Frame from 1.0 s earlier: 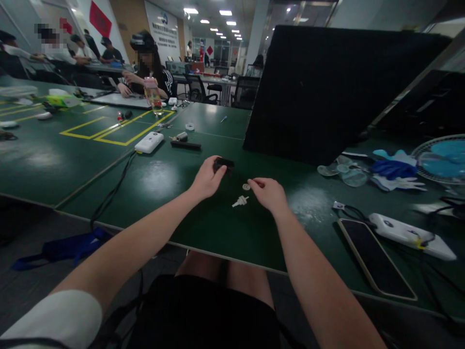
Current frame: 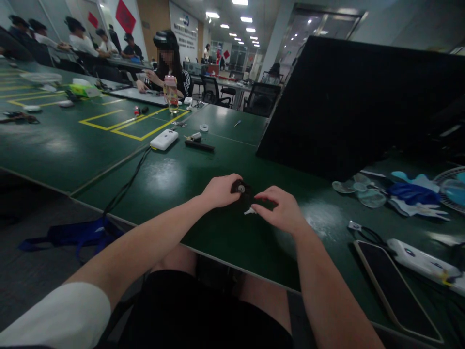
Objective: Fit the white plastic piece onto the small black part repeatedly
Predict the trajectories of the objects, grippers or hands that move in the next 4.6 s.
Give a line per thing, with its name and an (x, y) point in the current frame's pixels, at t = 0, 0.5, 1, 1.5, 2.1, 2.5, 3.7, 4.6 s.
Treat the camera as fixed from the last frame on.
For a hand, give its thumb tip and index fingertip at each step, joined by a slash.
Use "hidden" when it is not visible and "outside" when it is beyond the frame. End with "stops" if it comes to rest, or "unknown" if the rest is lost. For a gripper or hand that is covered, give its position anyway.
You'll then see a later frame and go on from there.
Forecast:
small black plastic housing: (240, 188) (240, 189) (241, 189) (239, 188) (239, 189) (238, 188) (178, 170) (229, 176)
white plastic gear with shaft: (251, 210) (260, 194) (256, 190) (250, 191) (250, 193) (249, 191) (186, 173) hidden
left hand: (239, 193)/(243, 181) (238, 194)/(242, 181) (239, 196)/(244, 183) (240, 197)/(243, 183) (240, 196)/(242, 182) (240, 196)/(241, 183) (179, 177)/(189, 169) (235, 182)/(230, 171)
right hand: (253, 202)/(254, 197) (258, 198)/(261, 200) (261, 189)/(259, 188) (255, 194)/(254, 185) (270, 180)/(264, 193) (272, 181)/(268, 196) (266, 191)/(266, 197) (282, 181)/(271, 195)

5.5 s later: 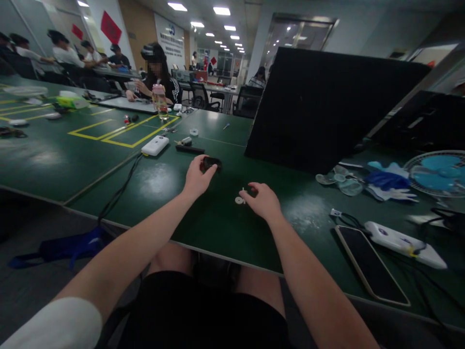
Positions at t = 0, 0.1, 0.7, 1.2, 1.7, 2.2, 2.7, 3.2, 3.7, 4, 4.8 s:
small black plastic housing: (211, 164) (216, 166) (223, 179) (228, 190) (231, 192) (227, 186) (228, 188) (227, 188) (228, 189) (228, 190) (225, 189)
flat white plastic gear: (239, 201) (239, 201) (236, 196) (233, 191) (233, 193) (226, 186) stops
left hand: (212, 167)/(208, 156) (217, 170)/(214, 158) (222, 184)/(222, 170) (231, 196)/(233, 184) (232, 197)/(234, 186) (226, 190)/(226, 180) (227, 191)/(227, 180) (229, 193)/(229, 182) (231, 196)/(231, 185) (232, 197)/(233, 185) (227, 195)/(227, 183)
right hand: (240, 192)/(246, 186) (240, 194)/(243, 188) (237, 202)/(241, 199) (238, 189)/(234, 190) (245, 183)/(248, 187) (248, 197)/(242, 188) (250, 194)/(249, 187) (243, 190)/(243, 187) (239, 191)/(240, 192) (258, 175)/(256, 197) (259, 177)/(259, 198)

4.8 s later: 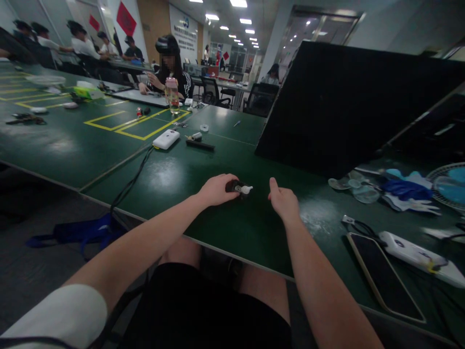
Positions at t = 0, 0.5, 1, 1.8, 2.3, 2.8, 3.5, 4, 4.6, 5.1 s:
small black plastic housing: (235, 187) (178, 168) (171, 156) (261, 193) (226, 165) (231, 171) (235, 178) (239, 185) stops
flat white plastic gear: (238, 188) (242, 195) (246, 202) (246, 202) (246, 202) (246, 202) (248, 194) (250, 187) (244, 190) (243, 189)
white plastic gear with shaft: (246, 189) (185, 170) (192, 168) (226, 186) (249, 199) (248, 193) (256, 200) (262, 194) (262, 192) (266, 189)
left hand: (237, 194)/(238, 182) (179, 172)/(187, 161) (176, 157)/(170, 148) (266, 201)/(264, 188) (231, 166)/(227, 157) (233, 176)/(232, 162) (235, 182)/(236, 168) (240, 191)/(243, 178) stops
right hand: (271, 178)/(269, 199) (270, 178)/(267, 199) (271, 179)/(269, 199) (292, 174)/(280, 185) (255, 188)/(260, 193) (248, 196)/(245, 186) (245, 199)/(250, 198) (253, 189)/(250, 187) (248, 189)/(253, 184) (263, 184)/(263, 181)

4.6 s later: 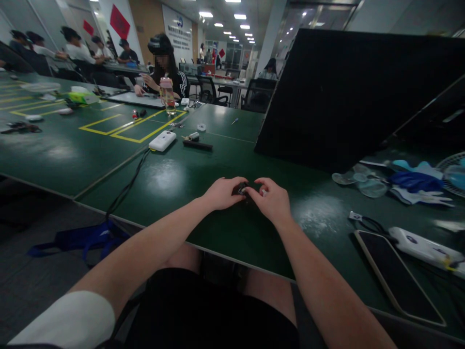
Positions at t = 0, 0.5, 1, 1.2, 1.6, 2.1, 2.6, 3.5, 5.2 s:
small black plastic housing: (241, 189) (241, 188) (239, 187) (239, 187) (239, 187) (238, 187) (237, 187) (222, 183) (186, 152)
flat white plastic gear: (243, 191) (243, 189) (241, 189) (241, 189) (241, 189) (241, 189) (240, 189) (224, 186) hidden
white plastic gear with shaft: (263, 191) (268, 187) (257, 187) (252, 190) (256, 187) (251, 191) (250, 191) (233, 186) hidden
left hand: (244, 197)/(248, 182) (243, 194)/(245, 180) (242, 193)/(242, 181) (243, 194)/(243, 182) (243, 194)/(242, 182) (243, 195)/(243, 181) (242, 195)/(242, 181) (226, 191)/(225, 178) (187, 156)/(182, 149)
right hand: (248, 189)/(254, 183) (264, 183)/(264, 180) (260, 180)/(257, 182) (252, 185)/(250, 186) (257, 183)/(256, 184) (261, 178)/(257, 186) (279, 174)/(272, 190) (276, 176)/(270, 191) (280, 174)/(270, 190)

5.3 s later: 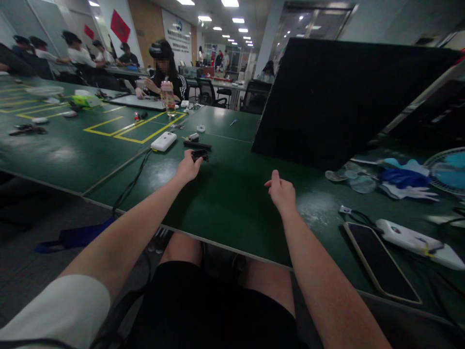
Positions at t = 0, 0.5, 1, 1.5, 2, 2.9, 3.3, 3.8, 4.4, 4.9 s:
small black plastic housing: (199, 155) (263, 187) (227, 165) (234, 180) (237, 185) stops
flat white plastic gear: hidden hidden (239, 191) (248, 191) (242, 186) (234, 182) (235, 183) (239, 188) stops
white plastic gear with shaft: hidden hidden (250, 188) (257, 191) (256, 185) (261, 204) (265, 214) (252, 183) (248, 186) (246, 188)
left hand: (200, 158)/(193, 151) (260, 191)/(261, 179) (227, 169)/(224, 158) (232, 185)/(235, 173) (239, 192)/(244, 179) (234, 186)/(235, 174) (234, 186)/(235, 174) (238, 192)/(239, 180) stops
right hand: (274, 171)/(265, 186) (284, 167)/(270, 183) (253, 180)/(255, 177) (247, 192)/(247, 189) (246, 184)/(249, 172) (262, 189)/(273, 197) (252, 206)/(258, 207) (249, 182)/(254, 179) (249, 188)/(245, 178) (248, 183)/(250, 189)

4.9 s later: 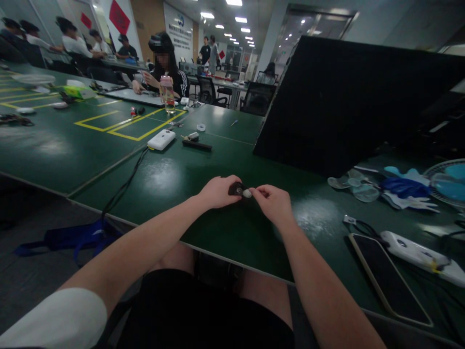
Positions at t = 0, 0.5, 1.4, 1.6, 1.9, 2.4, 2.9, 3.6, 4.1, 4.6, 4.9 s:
small black plastic housing: (236, 189) (228, 185) (168, 156) (182, 153) (235, 170) (235, 174) (235, 179) (238, 185) (240, 190) (238, 186) (236, 184)
flat white plastic gear: (239, 191) (232, 187) (172, 172) hidden hidden hidden hidden hidden (243, 189) (238, 187) (236, 184)
white plastic gear with shaft: (248, 193) (240, 187) (182, 174) (182, 174) (214, 183) (260, 198) (265, 201) (267, 201) (258, 195) (259, 198) (260, 199)
left hand: (240, 197)/(241, 185) (231, 192)/(231, 180) (172, 159)/(165, 150) (184, 153)/(177, 149) (237, 171)/(232, 165) unknown
right hand: (251, 189)/(252, 195) (272, 179)/(265, 195) (268, 181)/(262, 196) (269, 181)/(262, 196) (268, 180)/(262, 196) (253, 194)/(257, 194) (258, 206)/(257, 203) (260, 203)/(261, 201) (248, 191)/(245, 186) (253, 200)/(253, 185) (257, 202)/(258, 198)

